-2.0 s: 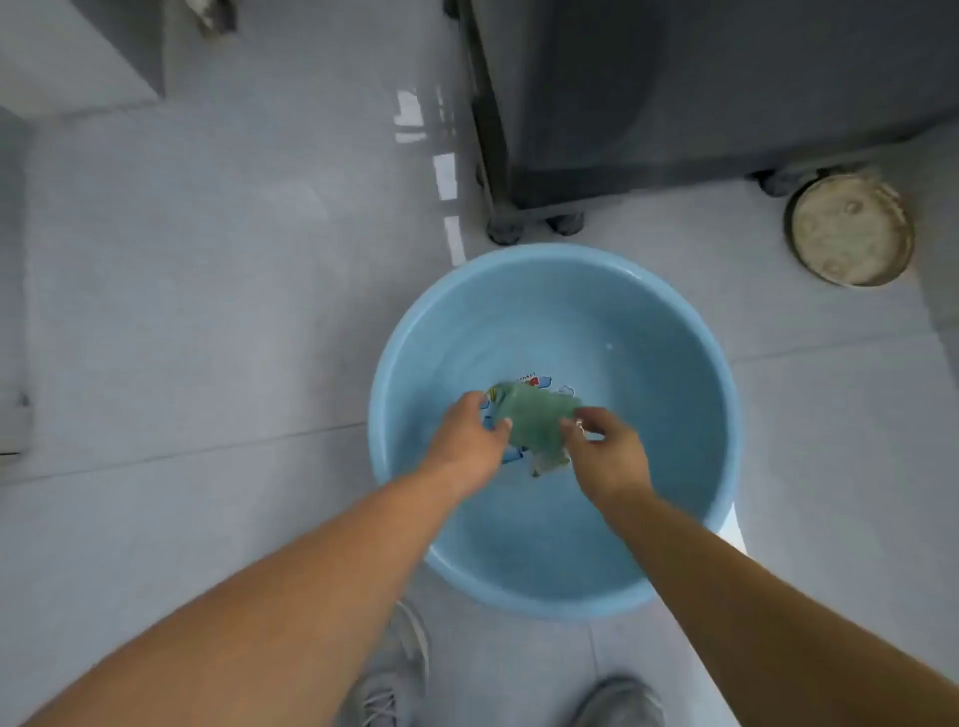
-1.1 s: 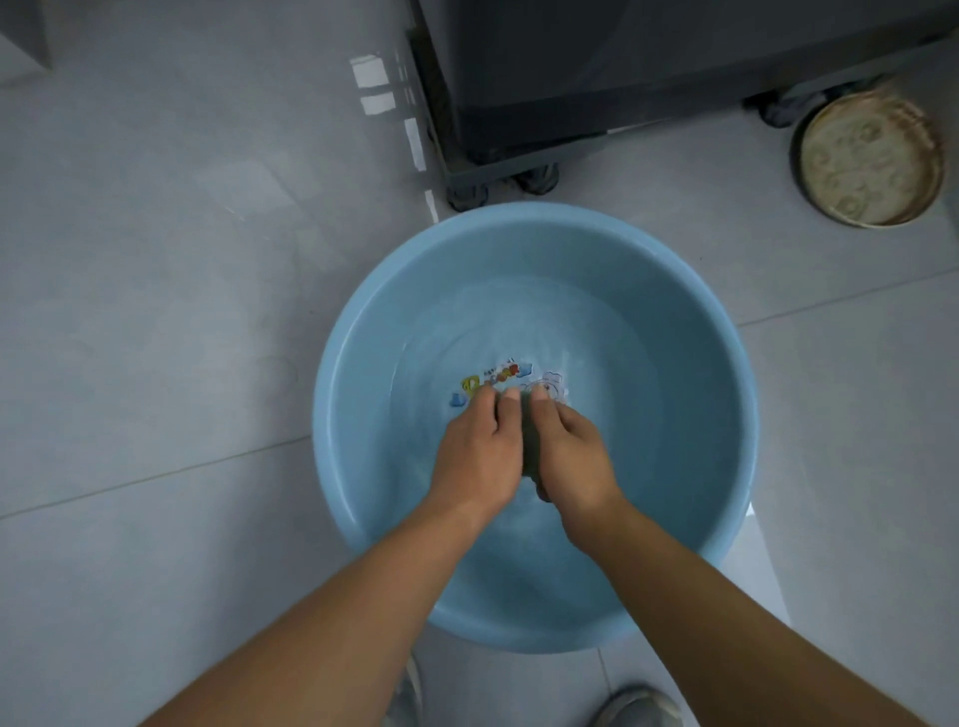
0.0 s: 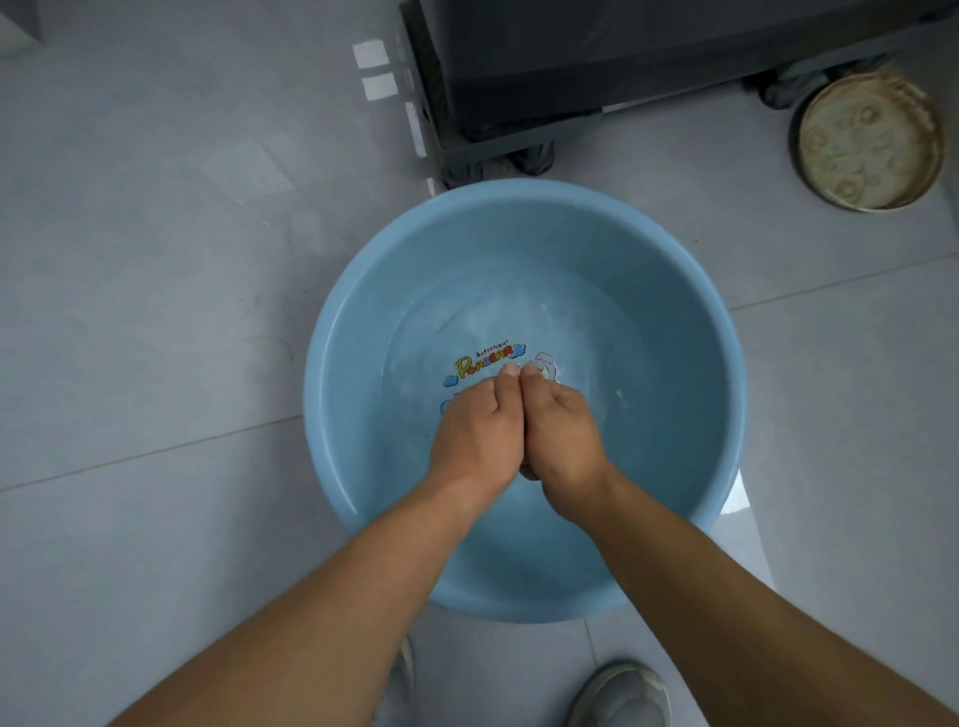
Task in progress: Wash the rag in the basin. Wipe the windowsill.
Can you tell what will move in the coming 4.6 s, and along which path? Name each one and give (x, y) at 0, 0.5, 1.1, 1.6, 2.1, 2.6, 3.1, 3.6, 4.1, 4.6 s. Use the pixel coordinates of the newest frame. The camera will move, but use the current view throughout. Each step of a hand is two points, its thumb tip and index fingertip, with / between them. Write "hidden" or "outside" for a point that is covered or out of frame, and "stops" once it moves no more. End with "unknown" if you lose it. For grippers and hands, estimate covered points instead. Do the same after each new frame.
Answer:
left hand: (507, 361)/(531, 411) (516, 364)/(509, 392) unknown
right hand: (523, 370)/(498, 414) (545, 381)/(519, 405) unknown

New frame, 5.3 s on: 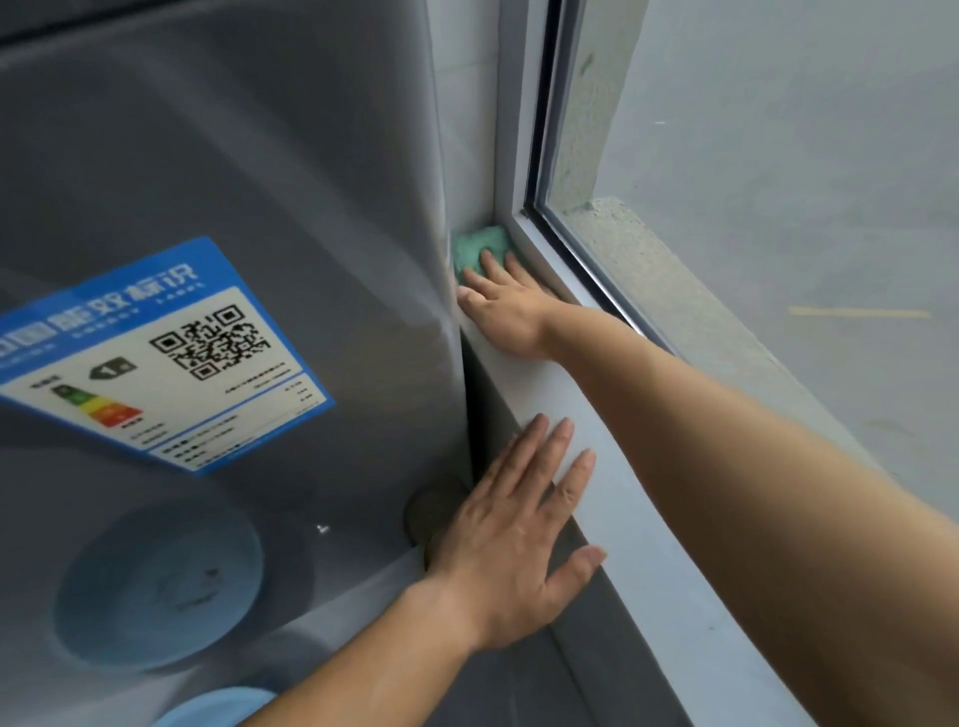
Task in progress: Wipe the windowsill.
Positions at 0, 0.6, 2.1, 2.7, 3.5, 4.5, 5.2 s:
small green rag: (481, 252) (514, 308) outside outside outside outside hidden
left hand: (596, 540)/(583, 444) (580, 546)/(573, 452) outside/(808, 665) outside outside outside unknown
right hand: (463, 288)/(464, 271) (509, 333)/(502, 315) outside outside outside outside unknown

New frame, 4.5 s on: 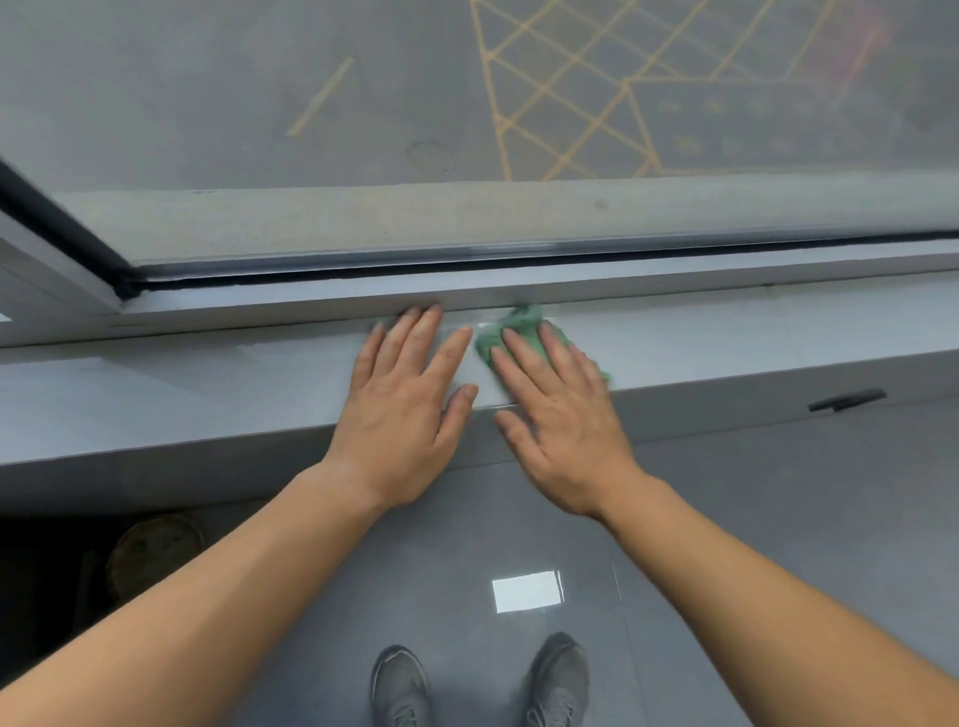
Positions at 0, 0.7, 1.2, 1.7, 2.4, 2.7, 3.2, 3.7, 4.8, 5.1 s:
small green rag: (521, 340) (785, 301) (882, 298) (893, 292) (930, 288) (894, 299) outside outside outside outside
left hand: (469, 382)/(462, 327) (640, 374)/(618, 323) (718, 363)/(691, 317) (765, 359)/(725, 310) (839, 356)/(801, 307) (840, 357)/(804, 308) (920, 337)/(889, 300) outside/(953, 300) outside outside
right hand: (498, 411)/(494, 351) (764, 337)/(764, 297) (846, 320)/(846, 288) (853, 329)/(853, 288) (922, 328)/(898, 284) (876, 355)/(859, 302) outside/(947, 287) outside outside outside

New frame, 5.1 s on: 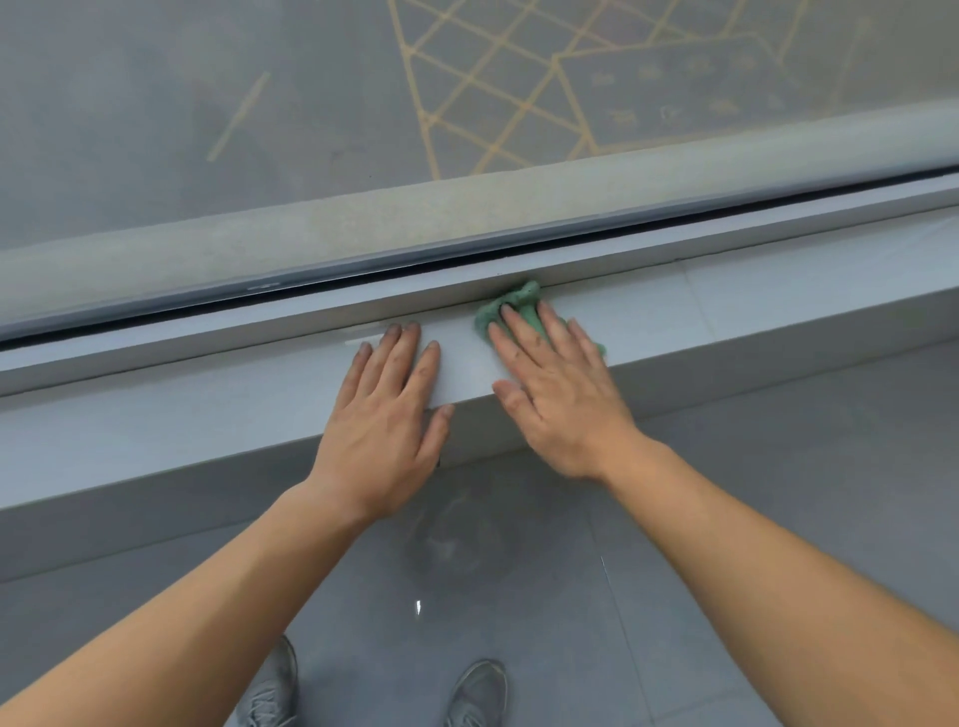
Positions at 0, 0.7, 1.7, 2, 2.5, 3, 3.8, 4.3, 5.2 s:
small green rag: (517, 315) (713, 272) (775, 258) (836, 246) (898, 236) outside outside outside outside
left hand: (447, 404)/(428, 342) (558, 369)/(540, 318) (725, 331)/(689, 284) (773, 323)/(732, 276) (860, 306)/(815, 262) (924, 289)/(876, 246) outside outside outside
right hand: (500, 376)/(498, 320) (665, 311)/(683, 268) (773, 312)/(754, 267) (812, 301)/(799, 255) (889, 289)/(863, 244) outside/(954, 220) outside outside outside

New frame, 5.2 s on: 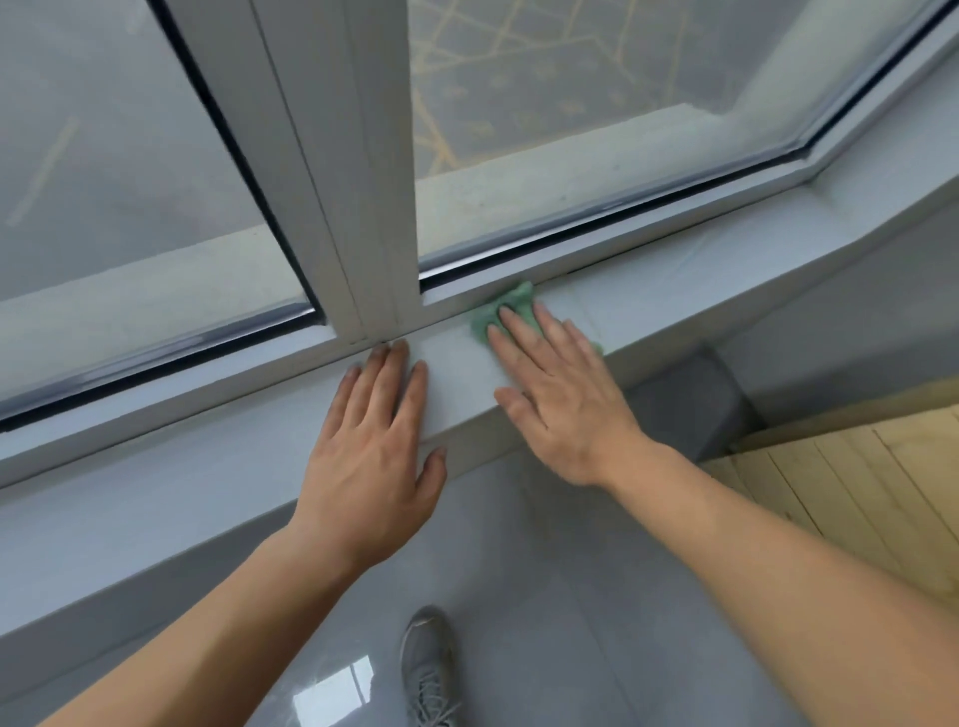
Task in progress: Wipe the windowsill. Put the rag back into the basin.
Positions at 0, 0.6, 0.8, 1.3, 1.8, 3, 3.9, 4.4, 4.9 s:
small green rag: (511, 316) (707, 235) (700, 243) (821, 190) (825, 211) (665, 506) hidden hidden hidden
left hand: (438, 448)/(412, 368) (537, 405)/(517, 327) (592, 379)/(564, 308) (730, 320)/(698, 257) (765, 301)/(736, 243) (634, 520)/(596, 495) unknown
right hand: (505, 382)/(500, 322) (685, 274)/(691, 233) (673, 289)/(675, 243) (795, 219)/(798, 191) (831, 235)/(819, 219) (706, 500)/(698, 481) unknown

